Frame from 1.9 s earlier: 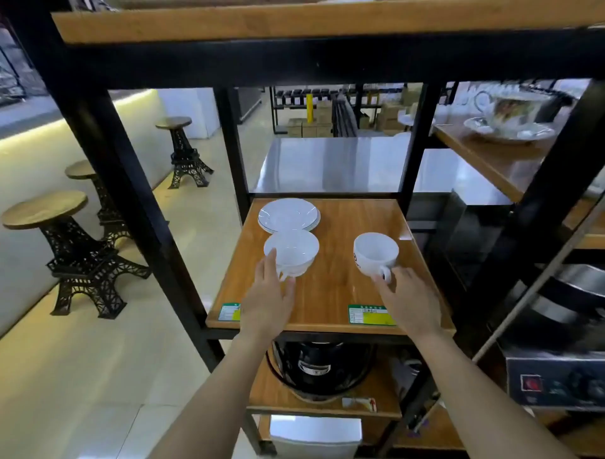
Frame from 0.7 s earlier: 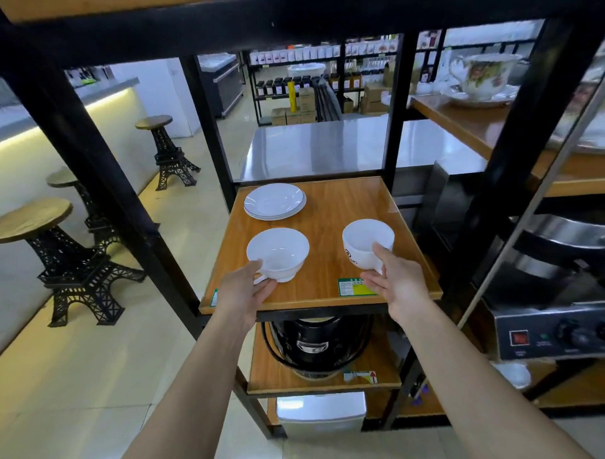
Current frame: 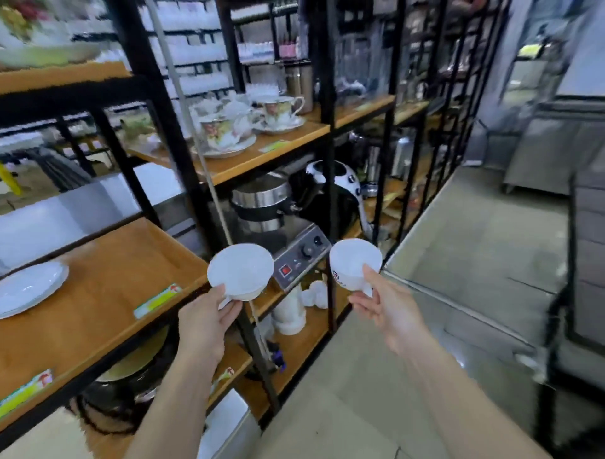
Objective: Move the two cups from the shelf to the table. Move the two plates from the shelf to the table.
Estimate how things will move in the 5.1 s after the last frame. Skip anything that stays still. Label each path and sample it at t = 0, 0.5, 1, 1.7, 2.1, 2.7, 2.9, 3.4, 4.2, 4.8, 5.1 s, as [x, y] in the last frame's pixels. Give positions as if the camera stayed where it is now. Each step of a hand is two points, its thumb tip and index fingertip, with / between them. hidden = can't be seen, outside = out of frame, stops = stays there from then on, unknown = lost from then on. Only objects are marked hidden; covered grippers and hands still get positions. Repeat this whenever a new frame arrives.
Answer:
wide white cup: [240, 272] [585, 263] outside outside stops
small white cup with logo: [354, 264] outside outside outside outside outside stops
left hand: [224, 291]/[219, 286] [573, 273]/[557, 270] outside outside outside outside outside [567, 281]/[518, 262] [156, 331]/[106, 334] [12, 305]/outside outside
right hand: [362, 266]/[362, 283] outside outside outside outside outside outside outside [191, 308]/[187, 258] [76, 265]/[93, 233] [33, 258]/[59, 232]

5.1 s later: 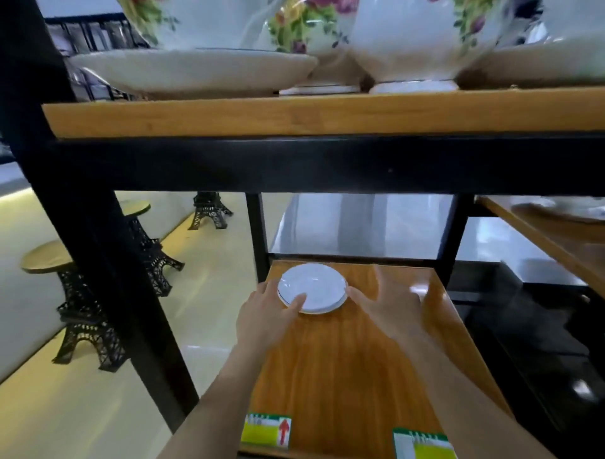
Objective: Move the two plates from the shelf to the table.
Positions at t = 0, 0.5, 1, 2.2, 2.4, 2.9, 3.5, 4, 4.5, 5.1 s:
white saucer with dark rim: [312, 286] [313, 288] [315, 293] outside hidden hidden hidden hidden hidden hidden
plain white plate: [313, 292] [313, 293] [315, 296] outside hidden hidden hidden hidden hidden hidden
left hand: [303, 291]/[280, 273] [298, 299]/[275, 284] [298, 303]/[273, 291] outside unknown
right hand: [346, 282]/[374, 260] [324, 292]/[348, 284] [325, 302]/[349, 291] outside unknown

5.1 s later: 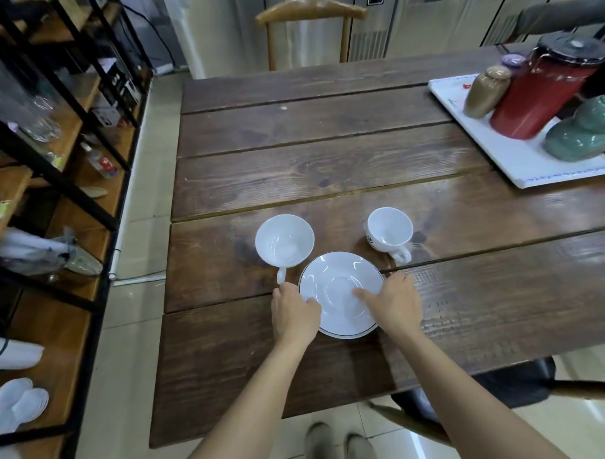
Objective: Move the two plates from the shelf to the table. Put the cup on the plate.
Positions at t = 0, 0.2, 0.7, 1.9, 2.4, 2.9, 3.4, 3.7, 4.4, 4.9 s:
small white cup with logo: [389, 231] [389, 231] [389, 231] [389, 231] [389, 231] [387, 229] [452, 226] [487, 252] [486, 265] [486, 265]
white saucer with dark rim: [341, 293] [341, 294] [370, 284] [479, 275] stops
left hand: [307, 300]/[301, 298] [309, 299]/[294, 296] [341, 266]/[323, 277] [478, 290]/[441, 266] [391, 248]/[361, 205] [397, 252]/[374, 212] [463, 255]/[452, 206] [499, 280]/[476, 233] [482, 281]/[461, 229] [298, 221]/[266, 180]
right hand: [354, 286]/[390, 282] [355, 285]/[390, 282] [385, 275]/[416, 276] [481, 270]/[506, 269] [435, 234]/[441, 212] [393, 249]/[388, 211] [452, 253]/[456, 211] [498, 275]/[493, 239] [522, 264]/[506, 230] [342, 239]/[340, 193]

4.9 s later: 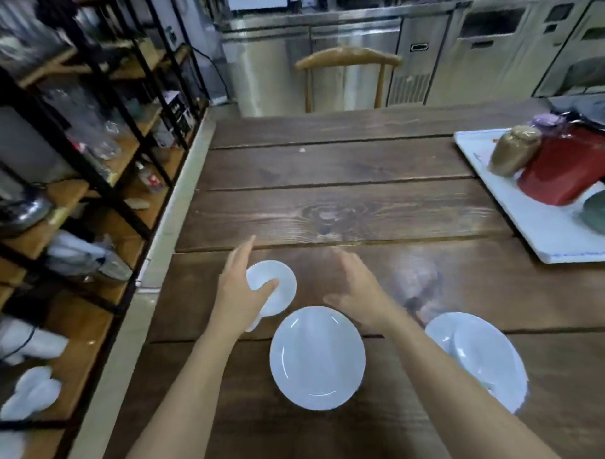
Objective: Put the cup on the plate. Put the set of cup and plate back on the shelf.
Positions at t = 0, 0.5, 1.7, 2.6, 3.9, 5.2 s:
wide white cup: [272, 287] [269, 288] [321, 348] [320, 346] outside hidden
plain white plate: [317, 358] [317, 358] [317, 358] [318, 360] outside hidden
left hand: [279, 274]/[253, 230] [271, 319]/[260, 268] [331, 389]/[319, 324] [300, 341]/[289, 342] unknown
right hand: [324, 298]/[331, 248] [271, 315]/[283, 261] [330, 376]/[327, 317] [333, 340]/[351, 345] outside unknown

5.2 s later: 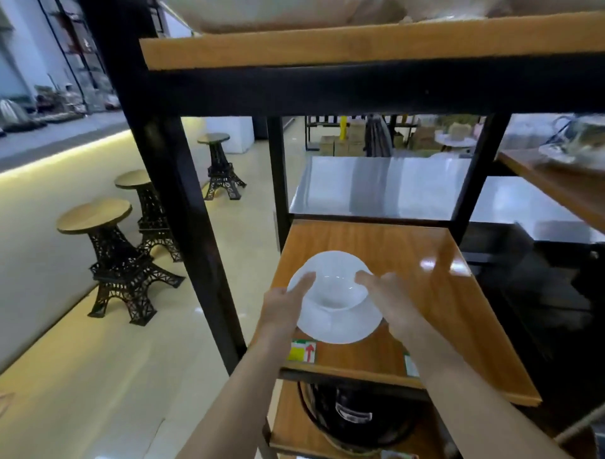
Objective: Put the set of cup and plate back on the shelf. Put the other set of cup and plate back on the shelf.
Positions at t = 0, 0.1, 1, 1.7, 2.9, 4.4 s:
wide white cup: [335, 282] [328, 271] [324, 255] stops
plain white plate: [335, 300] [329, 289] [324, 270] stops
left hand: [310, 269]/[303, 288] [307, 260]/[301, 282] [302, 250]/[298, 262] [293, 249]/[267, 252] outside unknown
right hand: [353, 274]/[357, 285] [346, 264]/[352, 272] [342, 255]/[349, 263] [343, 245]/[372, 236] unknown

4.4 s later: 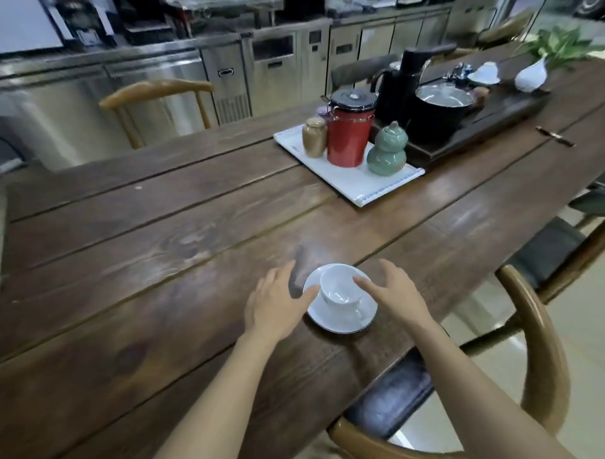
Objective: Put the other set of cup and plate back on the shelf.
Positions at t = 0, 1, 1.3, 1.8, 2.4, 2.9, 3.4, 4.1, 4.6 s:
small white cup with logo: [341, 289] [298, 283] [118, 426] hidden hidden hidden hidden hidden hidden
white saucer with dark rim: [339, 300] [302, 299] [132, 445] hidden hidden hidden hidden hidden hidden
left hand: [315, 282]/[291, 255] [281, 286]/[266, 295] outside unknown
right hand: [354, 273]/[379, 256] [312, 270]/[322, 274] [139, 387]/[170, 368] unknown

